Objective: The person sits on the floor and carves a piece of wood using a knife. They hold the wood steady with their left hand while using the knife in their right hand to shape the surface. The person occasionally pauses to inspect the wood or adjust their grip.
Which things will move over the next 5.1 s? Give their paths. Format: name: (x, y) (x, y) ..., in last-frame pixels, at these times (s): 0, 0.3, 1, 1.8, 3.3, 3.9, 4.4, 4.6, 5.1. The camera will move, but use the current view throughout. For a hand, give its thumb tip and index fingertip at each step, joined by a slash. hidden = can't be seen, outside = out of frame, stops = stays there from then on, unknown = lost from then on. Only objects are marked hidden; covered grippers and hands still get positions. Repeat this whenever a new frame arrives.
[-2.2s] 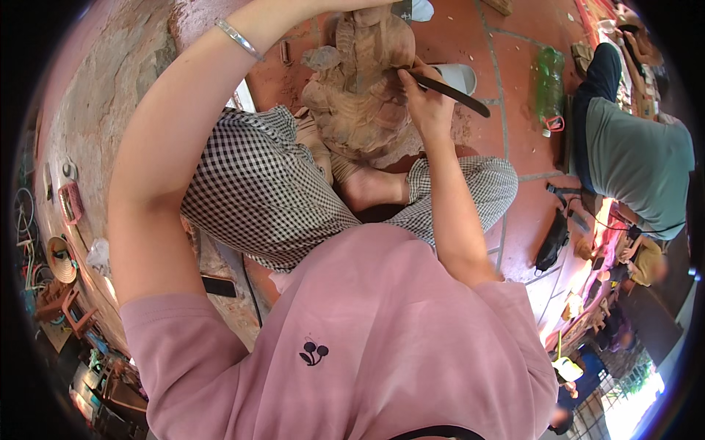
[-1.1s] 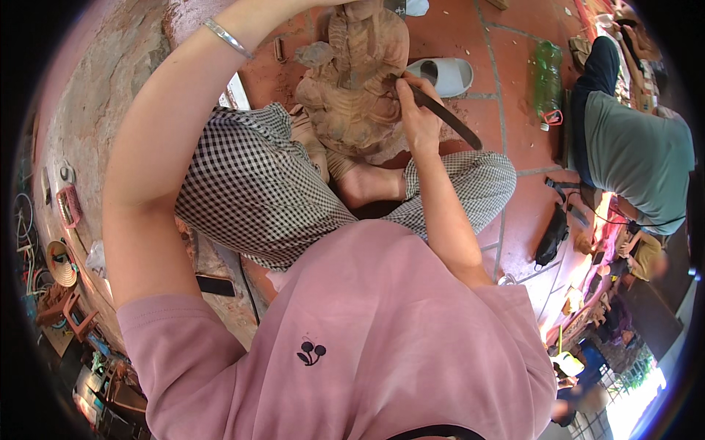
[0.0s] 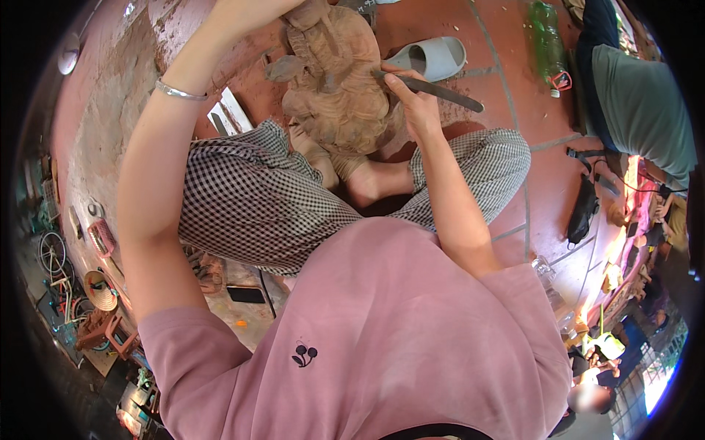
long flat metal carving knife: (430, 89) (436, 87) (433, 82) (419, 73) (434, 54) (428, 71) (443, 64) (441, 85) (423, 76)
right hand: (387, 77)/(385, 71) (392, 74)/(388, 72) (388, 62)/(386, 62) (376, 58)/(379, 56) (385, 55)/(387, 57) (378, 60)/(382, 55) (398, 52)/(399, 55) (396, 63)/(400, 63) (375, 62)/(382, 58)

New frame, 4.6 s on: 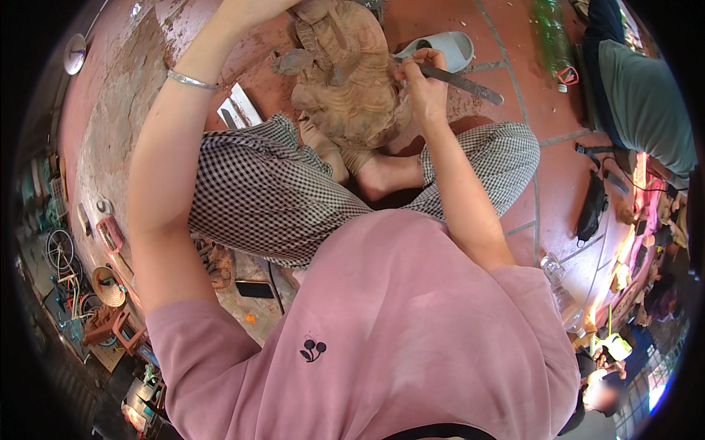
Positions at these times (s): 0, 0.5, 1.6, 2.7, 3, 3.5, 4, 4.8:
long flat metal carving knife: (448, 78) (431, 69) (413, 60) (413, 76) (419, 76) (422, 64) (440, 70) (432, 45)
right hand: (404, 57)/(407, 57) (383, 56)/(389, 52) (383, 51)/(388, 44) (376, 52)/(377, 45) (380, 52)/(379, 44) (381, 44)/(380, 38) (386, 54)/(390, 48) (395, 41)/(388, 29)

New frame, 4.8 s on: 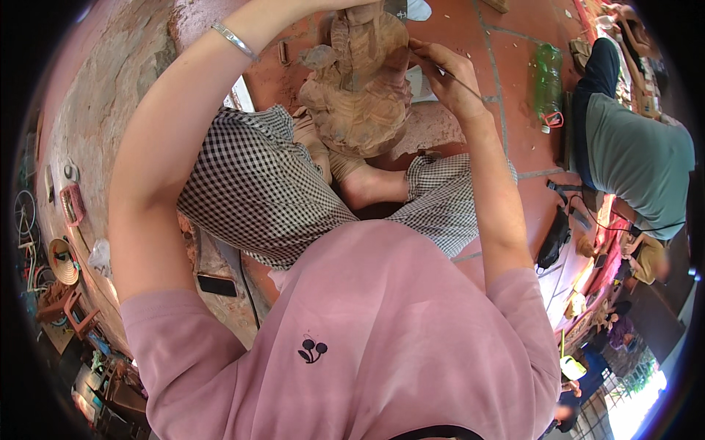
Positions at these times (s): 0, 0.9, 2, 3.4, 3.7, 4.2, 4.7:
carved wooden statue: (358, 77) (354, 68) (351, 74) (336, 81) (333, 82) stops
long flat metal carving knife: (446, 73) (425, 108) (418, 140) (422, 66) (410, 87) (380, 74) (367, 42)
right hand: (413, 61)/(411, 49) (390, 78)/(397, 72) (402, 114)/(396, 112) (390, 89)/(394, 80) (393, 85)/(391, 80) (385, 77)/(385, 75) (386, 52)/(372, 45)

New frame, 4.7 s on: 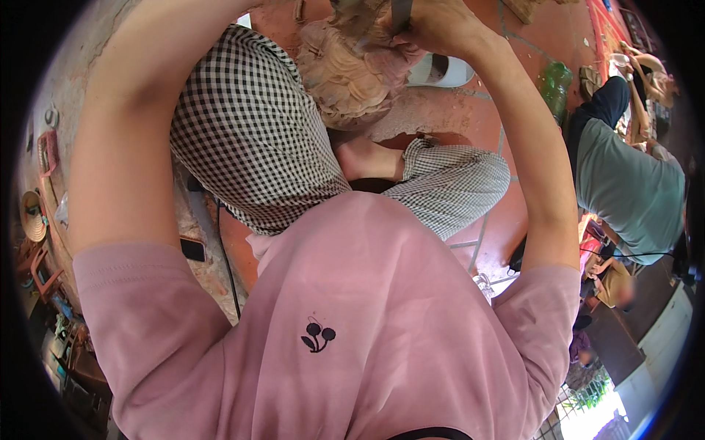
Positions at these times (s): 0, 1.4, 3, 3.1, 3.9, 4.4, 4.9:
long flat metal carving knife: (401, 15) (437, 102) (441, 108) (437, 107) (456, 112) (444, 105) (452, 106)
right hand: (418, 30)/(404, 20) (407, 67)/(417, 69) (415, 66)/(422, 67) (414, 66)/(422, 66) (428, 71)/(429, 72) (413, 65)/(422, 62) (421, 62)/(425, 66)

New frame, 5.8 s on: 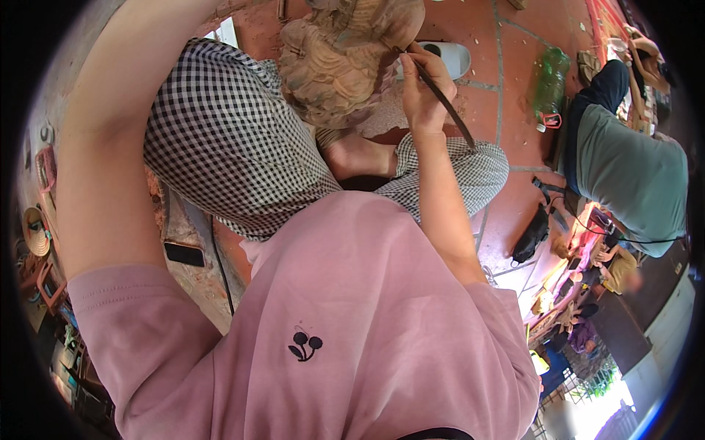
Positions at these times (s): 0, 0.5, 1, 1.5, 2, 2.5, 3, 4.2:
carved wooden statue: (346, 49) (346, 52) (342, 25) (331, 25) (333, 35) (327, 35) (328, 34) (333, 34)
long flat metal carving knife: (441, 95) (460, 95) (437, 89) (420, 90) (414, 84) (397, 84) (410, 79) (451, 81)
right hand: (402, 56)/(411, 53) (427, 51)/(425, 53) (407, 51)/(401, 54) (379, 56)/(379, 57) (369, 39)/(380, 41) (359, 41)/(370, 35) (371, 38)/(380, 35) (408, 55)/(413, 51)

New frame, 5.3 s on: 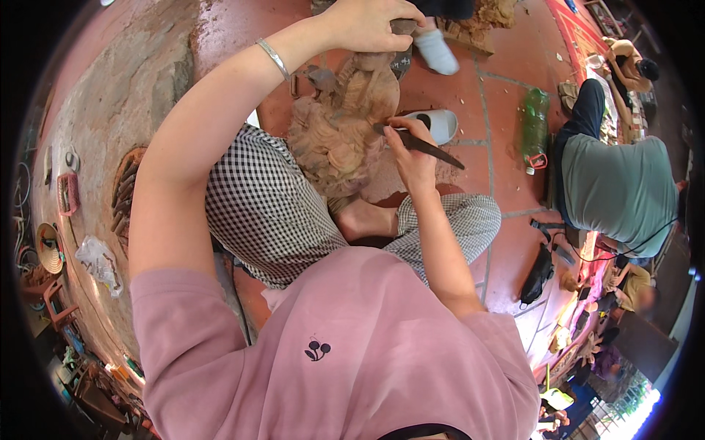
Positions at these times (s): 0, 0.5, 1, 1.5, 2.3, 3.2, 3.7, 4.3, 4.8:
carved wooden statue: (347, 119) (347, 118) (347, 118) (356, 115) (369, 120) (370, 115) (366, 123) (378, 108) (371, 106)
long flat metal carving knife: (422, 145) (426, 139) (431, 142) (414, 142) (407, 160) (409, 162) (442, 158) (394, 156) hidden
left hand: (406, 40)/(417, 20) (405, 39)/(416, 21) (406, 38)/(416, 19) (405, 39)/(416, 22) (430, 61)/(438, 44) (442, 56)/(450, 38) (445, 60)/(448, 44) (418, 49)/(433, 32) (400, 38)/(417, 23)
right hand: (387, 132)/(392, 127) (395, 130)/(394, 128) (386, 130)/(394, 122) (383, 128)/(391, 121) (396, 137)/(403, 133) (397, 143)/(406, 142) (399, 138)/(408, 135) (385, 135)/(391, 131) (374, 130)/(383, 121)

